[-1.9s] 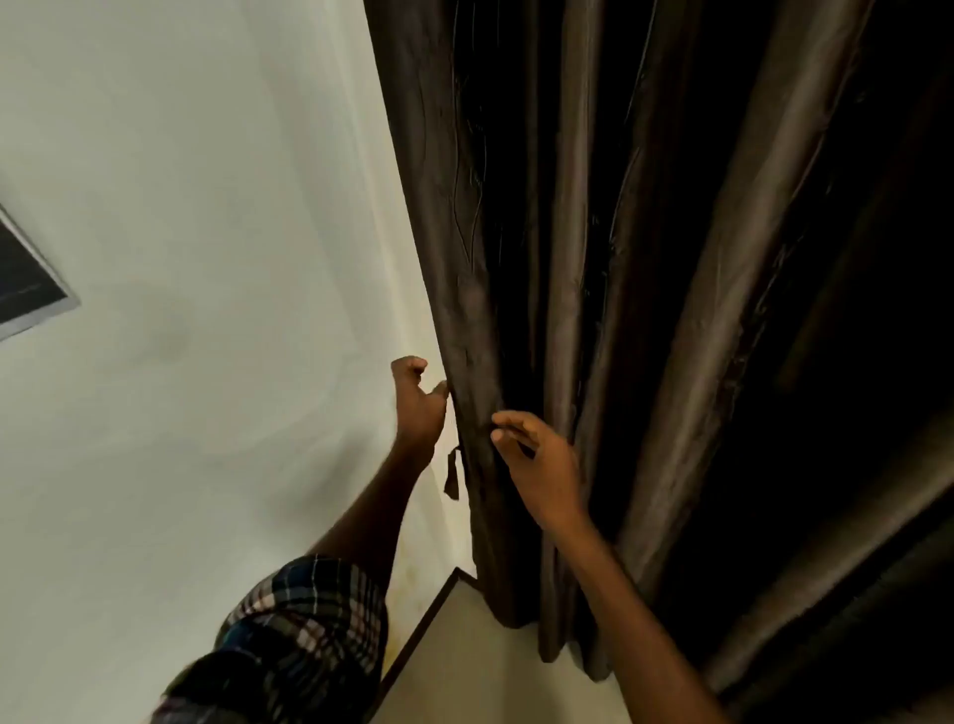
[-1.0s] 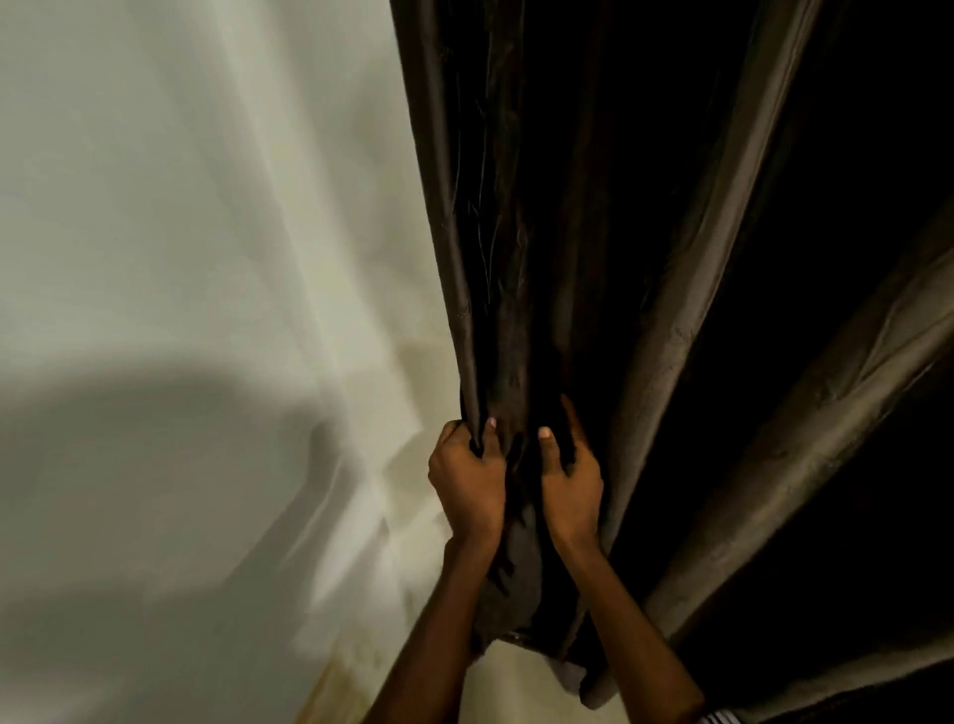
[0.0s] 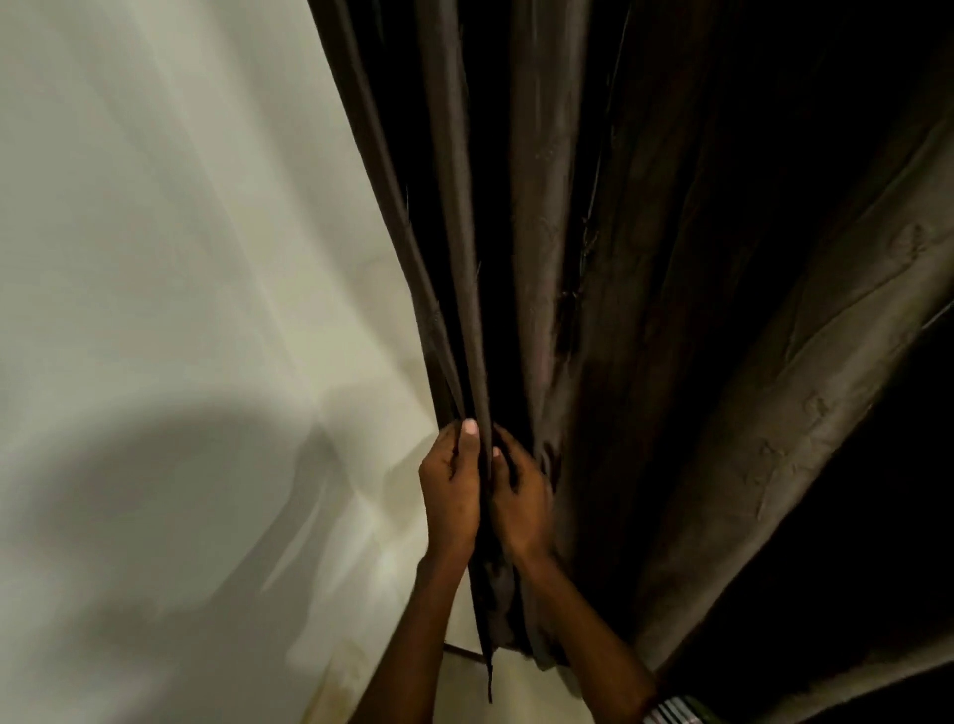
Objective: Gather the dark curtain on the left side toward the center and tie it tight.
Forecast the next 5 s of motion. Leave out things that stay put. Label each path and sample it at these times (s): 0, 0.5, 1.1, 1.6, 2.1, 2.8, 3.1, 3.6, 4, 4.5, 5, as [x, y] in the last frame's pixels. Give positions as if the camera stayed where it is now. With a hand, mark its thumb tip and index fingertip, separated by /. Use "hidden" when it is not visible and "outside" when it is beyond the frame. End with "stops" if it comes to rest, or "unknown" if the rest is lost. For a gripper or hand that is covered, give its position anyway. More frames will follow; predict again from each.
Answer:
dark brown curtain: [596, 313] [599, 307] [607, 296] [608, 294] [600, 302] [558, 298] [540, 278] [539, 267] [561, 260] [632, 267] [646, 272]
left hand: [475, 429]/[491, 432] [471, 425]/[472, 451] [481, 420]/[474, 463] [526, 427]/[531, 448] [498, 411]/[499, 417] [481, 417]/[475, 452] [489, 408]/[497, 427] [493, 391]/[469, 436] [538, 393]/[522, 427] [597, 408]/[588, 450] [616, 417]/[598, 465]
right hand: [498, 450]/[494, 427] [556, 420]/[566, 402] [632, 429]/[657, 412] [536, 440]/[526, 423] [577, 415]/[585, 389] [621, 412]/[641, 399] [514, 416]/[515, 401] [582, 392]/[587, 378] [533, 415]/[532, 403] [637, 432]/[626, 416] [697, 414]/[749, 389]

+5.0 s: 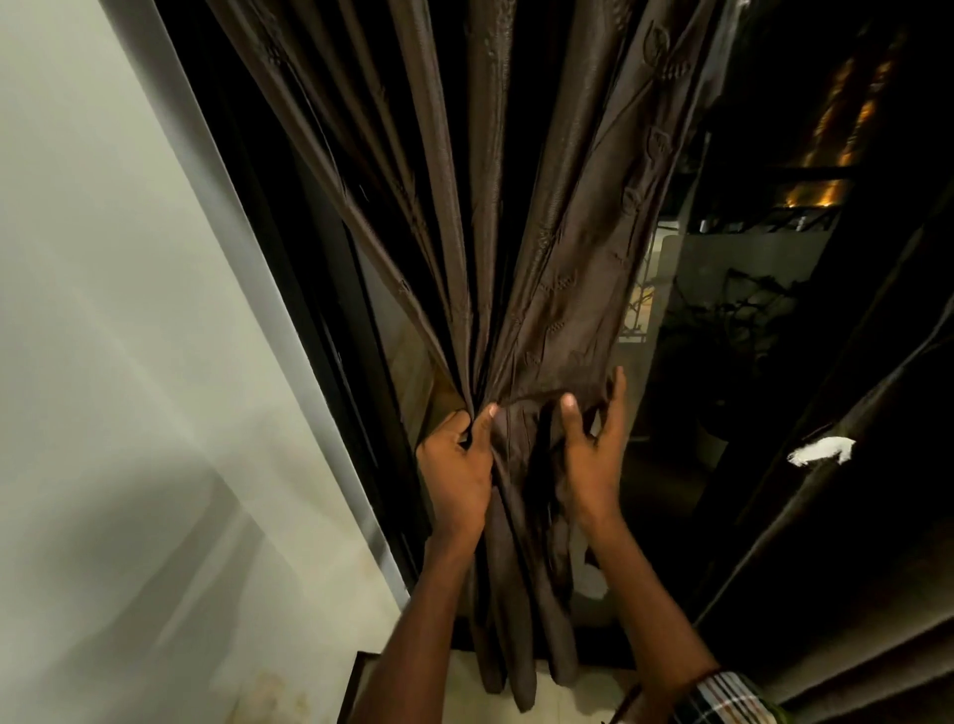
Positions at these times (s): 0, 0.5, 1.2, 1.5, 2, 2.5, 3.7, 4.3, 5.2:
dark brown curtain: [499, 269] [454, 318] [390, 370] [403, 366] [551, 316] [610, 335] [582, 375] [595, 377] [580, 385]
left hand: [493, 407]/[473, 453] [491, 453]/[502, 420] [476, 534]/[477, 555] [488, 541]/[493, 535] [516, 511]/[531, 518] [531, 525]/[512, 508] [541, 506]/[500, 524] [538, 531]/[535, 522] [518, 524]/[514, 520]
right hand: [563, 396]/[611, 369] [446, 420]/[496, 380] [474, 480]/[493, 451] [476, 484]/[495, 455] [497, 469]/[507, 440] [545, 511]/[518, 475] [580, 521]/[569, 505] [552, 532]/[538, 515] [549, 530]/[540, 532]

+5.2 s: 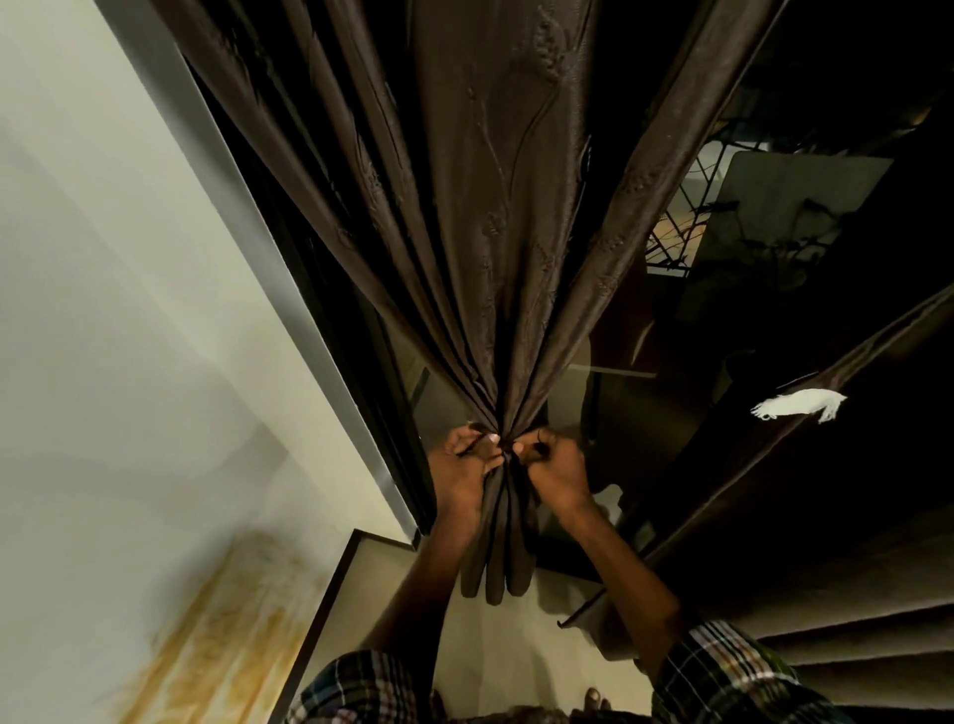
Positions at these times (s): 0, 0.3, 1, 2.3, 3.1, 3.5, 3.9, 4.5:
dark brown curtain: [492, 284] [494, 292] [493, 293] outside stops
dark brown curtain: [835, 522] [835, 522] [835, 522] [835, 522] outside outside outside outside
right hand: [525, 454]/[515, 454] [510, 462]/[508, 458] [518, 456]/[511, 451] [573, 425]/[563, 402] unknown

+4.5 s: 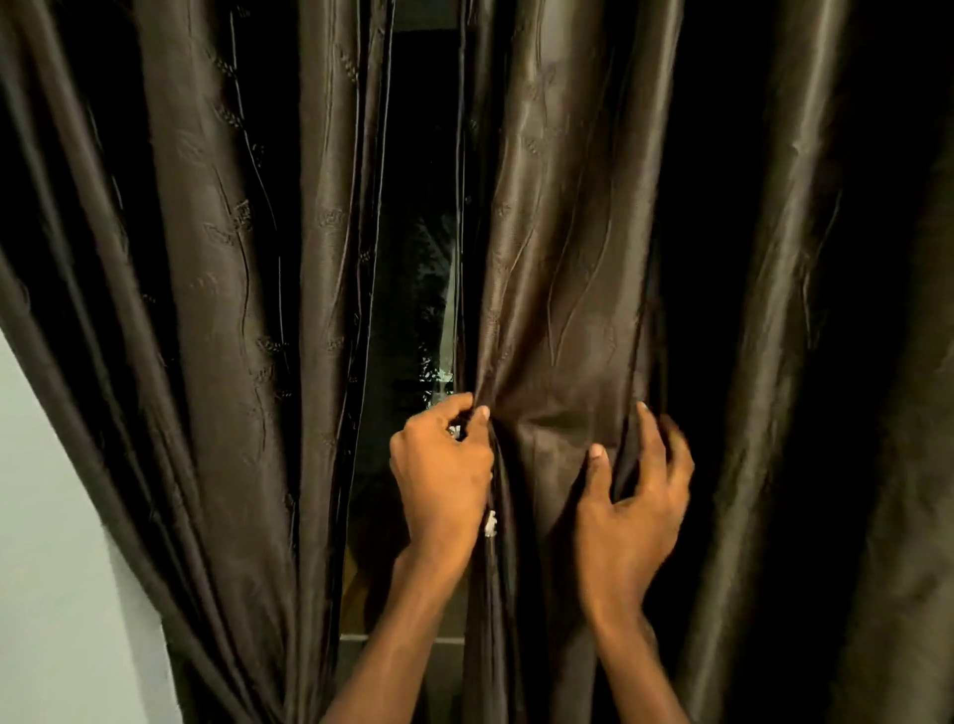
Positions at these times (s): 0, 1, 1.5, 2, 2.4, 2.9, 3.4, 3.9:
dark brown curtain: [686, 373] [708, 379] [721, 382] [725, 390] [745, 391] [739, 398] [750, 397] [777, 384]
left hand: [484, 398]/[475, 387] [555, 380]/[544, 389] [552, 383]/[547, 397] [554, 389]/[544, 412] [590, 388]/[562, 429] [572, 392]/[577, 421] [602, 394]/[591, 411] [661, 382]/[646, 419]
right hand: [603, 454]/[640, 414] [553, 443]/[554, 405] [570, 439]/[571, 398] [626, 436]/[628, 399] [567, 493]/[558, 423] [601, 439]/[603, 398] [690, 427]/[701, 402] [735, 469]/[751, 397]

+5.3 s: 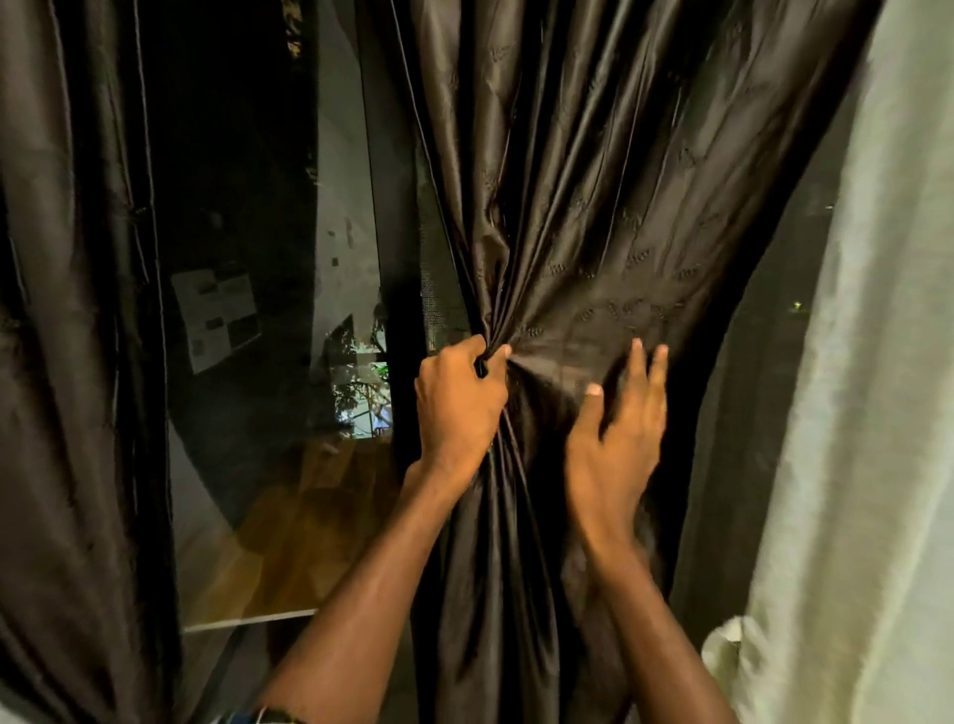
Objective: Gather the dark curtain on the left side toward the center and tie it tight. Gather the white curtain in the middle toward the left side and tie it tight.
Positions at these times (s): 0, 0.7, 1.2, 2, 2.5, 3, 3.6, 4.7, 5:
dark brown curtain: [581, 328] [547, 323] [533, 310] [505, 320] [514, 326] [514, 330] [522, 321] [534, 399] [534, 399]
left hand: [502, 338]/[485, 355] [536, 329]/[523, 356] [550, 328]/[539, 311] [517, 337]/[489, 339] [506, 391]/[505, 362] [460, 395]/[483, 357] [519, 348]/[503, 330] [585, 453]/[601, 432] [724, 584]/[728, 564]
right hand: [601, 391]/[641, 345] [587, 375]/[596, 332] [616, 363]/[612, 325] [522, 380]/[515, 346] [499, 345]/[514, 360] [534, 350]/[534, 351] [546, 360]/[549, 353] [636, 422]/[635, 398] [819, 604]/[822, 582]

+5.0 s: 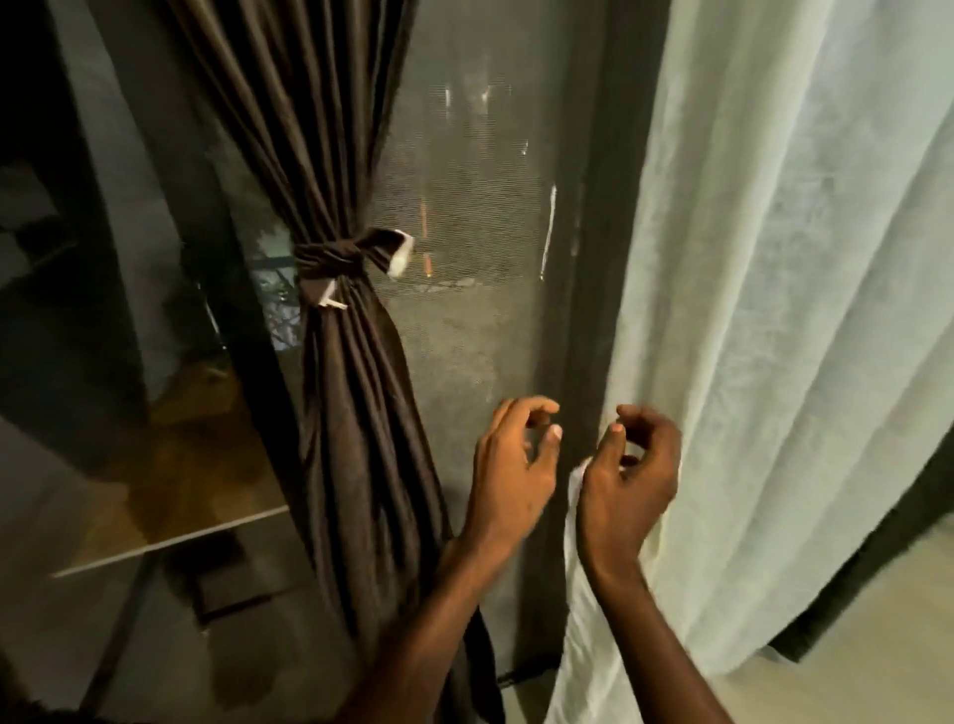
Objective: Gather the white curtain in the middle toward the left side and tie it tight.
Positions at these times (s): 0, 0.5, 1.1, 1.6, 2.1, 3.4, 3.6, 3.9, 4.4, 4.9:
white sheer curtain: [768, 328] [736, 321] [684, 326] [673, 321] [672, 328] [689, 308] [698, 309] [695, 311] [706, 318] [711, 320]
left hand: [551, 427]/[554, 410] [597, 423]/[579, 408] [595, 413]/[575, 412] [545, 407]/[544, 402] [549, 405]/[549, 412] [578, 386]/[569, 383] [610, 388]/[595, 395] [579, 394]/[575, 408] [594, 390]/[591, 389] [603, 392]/[597, 421]
right hand: [624, 431]/[626, 412] [652, 437]/[677, 413] [590, 444]/[581, 427] [584, 408]/[572, 392] [573, 442]/[557, 414] [593, 395]/[585, 377] [599, 396]/[595, 380] [649, 377]/[658, 366] [611, 412]/[592, 406] [666, 393]/[671, 371]

